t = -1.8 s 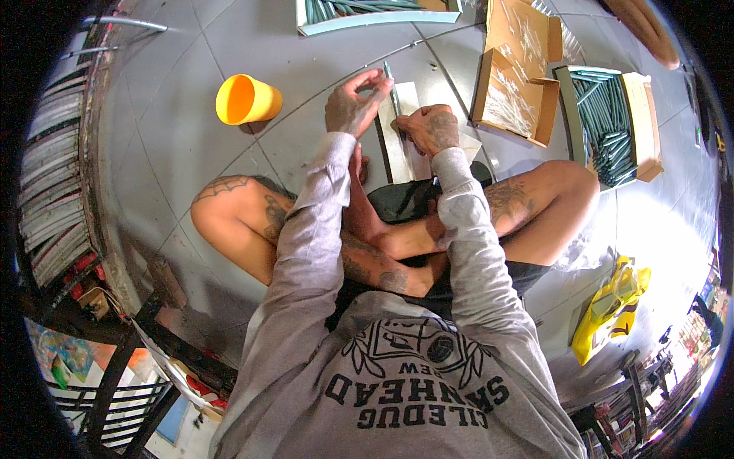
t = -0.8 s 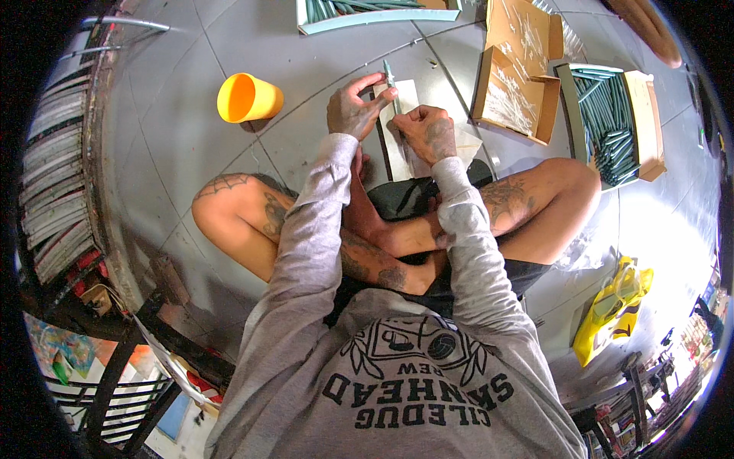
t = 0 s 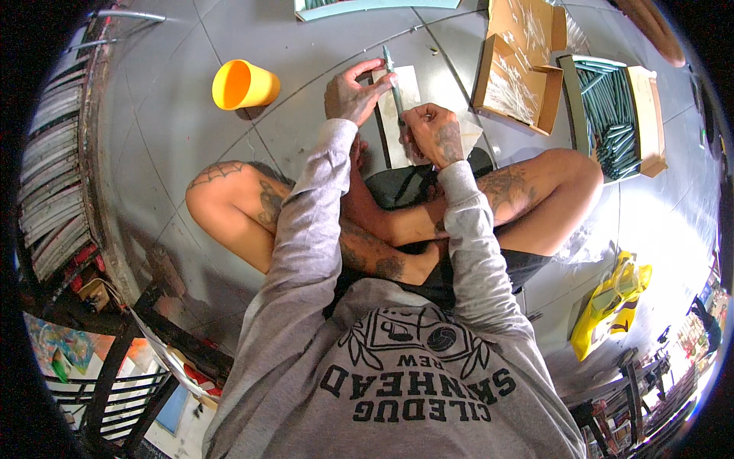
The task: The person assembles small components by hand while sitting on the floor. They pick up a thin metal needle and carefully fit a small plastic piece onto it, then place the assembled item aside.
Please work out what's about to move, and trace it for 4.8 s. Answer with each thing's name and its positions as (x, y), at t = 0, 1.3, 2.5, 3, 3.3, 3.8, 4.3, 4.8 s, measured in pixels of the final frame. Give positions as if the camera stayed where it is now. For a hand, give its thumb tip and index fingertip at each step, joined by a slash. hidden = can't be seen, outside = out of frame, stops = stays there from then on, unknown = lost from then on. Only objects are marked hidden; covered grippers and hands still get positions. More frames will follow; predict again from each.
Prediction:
left hand: (400, 78)/(378, 66) (398, 80)/(389, 72) (400, 80)/(363, 56) stops
right hand: (406, 112)/(409, 121) (406, 112)/(414, 119) (393, 91)/(399, 82) (410, 97)/(420, 82) (398, 99)/(415, 88) (398, 97)/(410, 94) (401, 98)/(414, 99) (402, 100)/(413, 102)

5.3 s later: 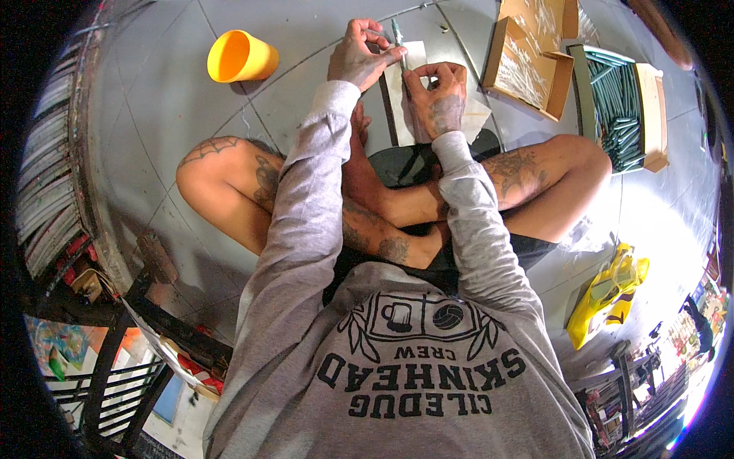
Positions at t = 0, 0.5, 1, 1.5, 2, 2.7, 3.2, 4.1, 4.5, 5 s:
left hand: (406, 55)/(374, 30) (406, 55)/(373, 29) (403, 55)/(374, 29) (404, 55)/(375, 29) (407, 55)/(390, 43) stops
right hand: (408, 76)/(420, 72) (403, 70)/(414, 56) (404, 54)/(410, 49) (408, 58)/(414, 49) (404, 76)/(420, 66) (413, 72)/(419, 69) (415, 76)/(420, 73) (417, 89)/(421, 86) (418, 92)/(422, 87) (422, 95)/(421, 91)

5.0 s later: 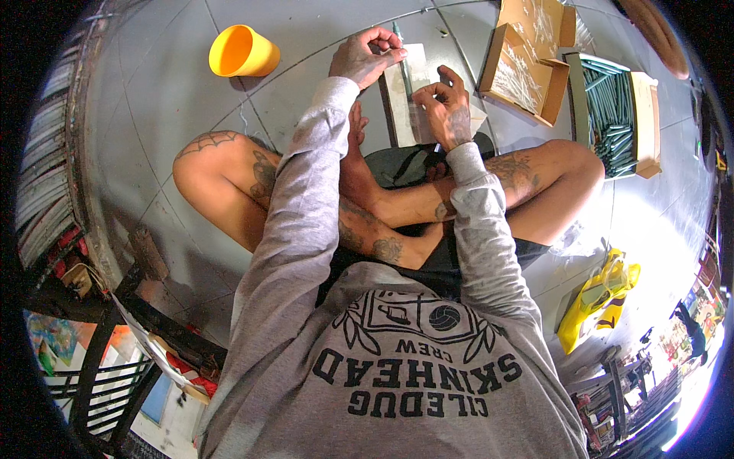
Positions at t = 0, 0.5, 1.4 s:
right hand: (419, 98)/(418, 94) (418, 97)/(421, 96) (407, 71)/(412, 60)

